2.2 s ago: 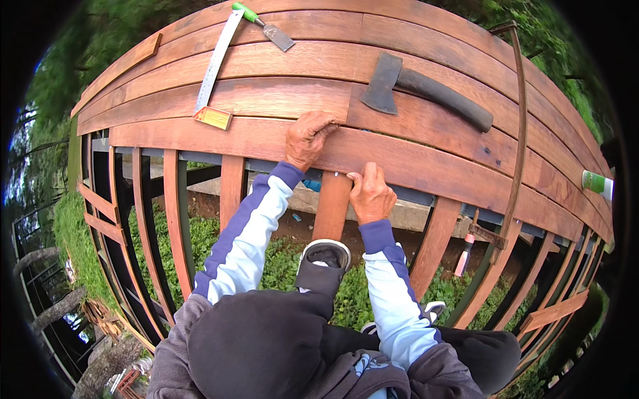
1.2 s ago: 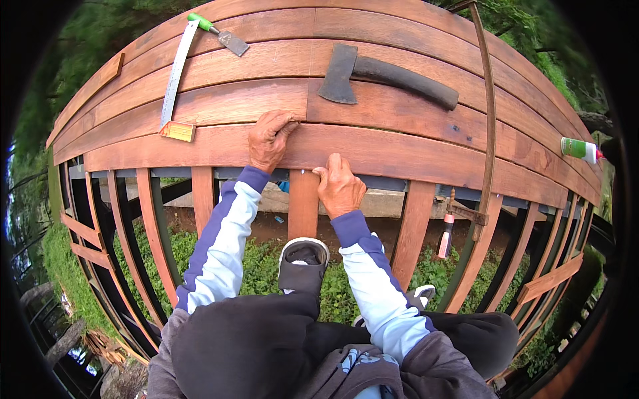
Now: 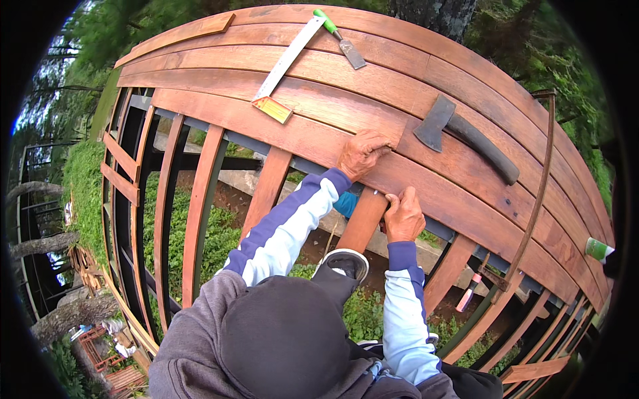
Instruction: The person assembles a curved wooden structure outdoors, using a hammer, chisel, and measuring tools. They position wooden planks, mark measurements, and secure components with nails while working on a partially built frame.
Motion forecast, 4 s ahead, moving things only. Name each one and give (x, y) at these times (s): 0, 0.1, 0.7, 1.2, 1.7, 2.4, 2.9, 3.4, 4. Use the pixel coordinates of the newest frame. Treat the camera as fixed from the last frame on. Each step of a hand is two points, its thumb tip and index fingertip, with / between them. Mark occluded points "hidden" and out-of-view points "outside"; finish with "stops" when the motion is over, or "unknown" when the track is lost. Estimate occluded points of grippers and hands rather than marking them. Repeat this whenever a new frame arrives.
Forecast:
left hand: (389, 150)/(390, 143) (389, 151)/(390, 143) (382, 147)/(383, 141) (343, 137)/(349, 136) (348, 178)/(336, 139) (356, 184)/(345, 141) (357, 227)/(343, 193) outside outside
right hand: (389, 193)/(403, 197) (389, 194)/(403, 196) (388, 198)/(399, 199) (513, 194)/(512, 198) (545, 217)/(538, 217) (443, 232)/(456, 221) (432, 216)/(446, 208) (454, 359)/(458, 355) (451, 385)/(454, 379)

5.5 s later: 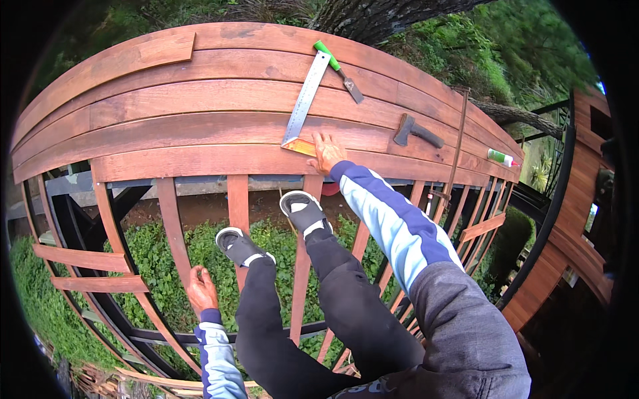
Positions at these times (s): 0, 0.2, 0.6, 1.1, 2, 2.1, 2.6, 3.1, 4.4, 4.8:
steel try square with orange handle: (304, 103) (303, 104) (297, 108) (255, 72) stops
green-handled chisel: (340, 73) (340, 73) (340, 73) (340, 73) (333, 68) (332, 69) (377, 125) (350, 192) (328, 91) (333, 95)
left hand: (203, 270)/(201, 270) (196, 177)/(190, 168) (208, 129)/(199, 119) (207, 130)/(197, 121) (213, 141)/(206, 123) (211, 140)/(204, 122) (211, 135)/(206, 120) (257, 163)/(259, 159) (309, 94)/(304, 84) (381, 146)/(380, 144)
right hand: (310, 164)/(316, 135) (307, 152)/(307, 134) (304, 161)/(299, 143) (261, 117)/(262, 99) (325, 62)/(334, 54) (324, 63)/(332, 56) (372, 122)/(383, 118) (346, 182)/(349, 183) (368, 205)/(374, 208) (365, 205)/(370, 209)

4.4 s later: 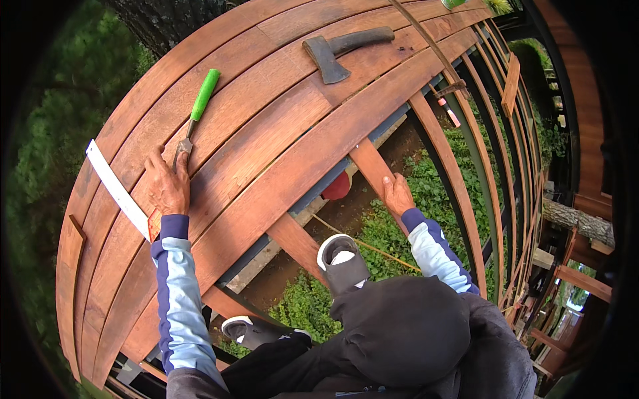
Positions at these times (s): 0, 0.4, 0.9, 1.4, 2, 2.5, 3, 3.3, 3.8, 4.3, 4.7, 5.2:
long rusty bar clamp with pink handle: (427, 40) (427, 40) (427, 40) (427, 40) (427, 40) (427, 40) (427, 40) (427, 40) (412, 33) (417, 37) (409, 31) (408, 30)
left hand: (180, 153)/(166, 151) (308, 111)/(308, 109) (332, 97)/(335, 92) (332, 112)/(330, 107) (333, 117)/(334, 109) (332, 116)/(333, 109) (331, 113)/(329, 106) (328, 112)/(325, 106) (309, 110)/(305, 106) (318, 146)/(322, 140) (317, 152)/(321, 145) (319, 152)/(322, 144)
right hand: (384, 178)/(397, 173) (382, 182)/(393, 178) (375, 187)/(388, 184) (375, 186)/(388, 186) (378, 192)/(391, 188) (359, 169)/(374, 151) (350, 149)/(365, 144) (439, 117)/(450, 115) (429, 113)/(435, 121) (427, 109)/(437, 116) (429, 109)/(438, 114) (424, 107)/(432, 116)

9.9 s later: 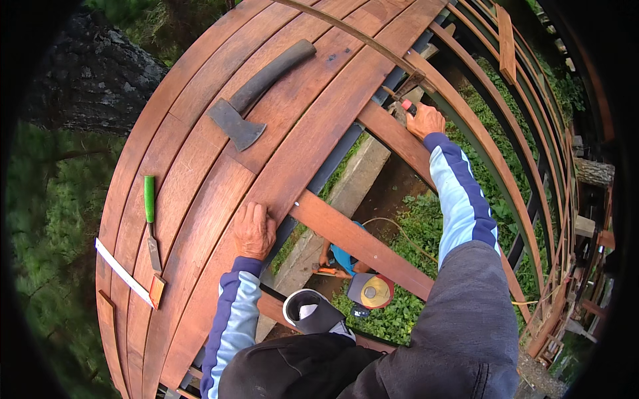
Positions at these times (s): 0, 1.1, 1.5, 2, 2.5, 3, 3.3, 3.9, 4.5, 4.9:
long rusty bar clamp with pink handle: (345, 27) (346, 25) (346, 27) (345, 26) (347, 25) (337, 41) (331, 41) (322, 32) (303, 99) (250, 145)
left hand: (267, 219)/(264, 211) (265, 220)/(264, 213) (266, 217)/(265, 210) (266, 216)/(265, 210) (266, 217)/(264, 210) (267, 214)/(264, 207) (266, 214)/(266, 206) (272, 210)/(268, 204) (278, 235)/(280, 225) (310, 190)/(301, 182)
right hand: (406, 113)/(417, 111) (403, 117)/(410, 116) (406, 111)/(413, 108) (405, 115)/(412, 112) (414, 114)/(421, 107) (393, 129)/(404, 124) (379, 130)/(393, 124) (370, 81)/(384, 88) (369, 192)/(383, 193) (346, 221)/(361, 216)

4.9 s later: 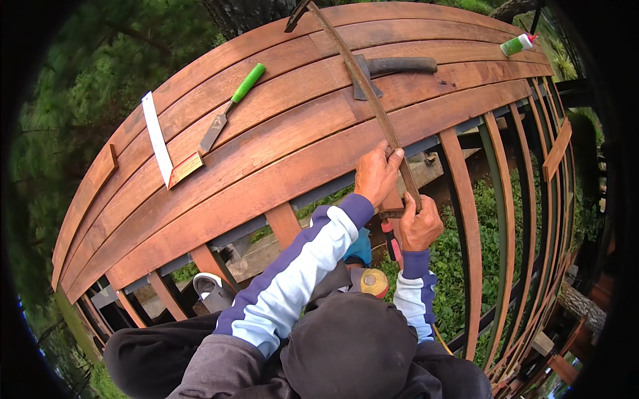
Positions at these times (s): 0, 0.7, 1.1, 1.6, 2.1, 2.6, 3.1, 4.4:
long rusty bar clamp with pink handle: (371, 98) (361, 66) (357, 86) (358, 98) (353, 100) (349, 100) (348, 101) (344, 81)
left hand: (398, 155)/(389, 148) (397, 121)/(387, 119) (384, 124)/(377, 122) (381, 122)/(373, 125) (374, 121)/(370, 125) (372, 120)/(368, 124) (372, 121)/(366, 125) (377, 125)/(367, 122)
right hand: (408, 194)/(420, 197) (399, 158)/(410, 162) (389, 159)/(400, 162) (385, 162)/(395, 165) (377, 194)/(398, 177) (379, 214)/(387, 205) (381, 215)/(394, 203) (383, 212)/(391, 192)

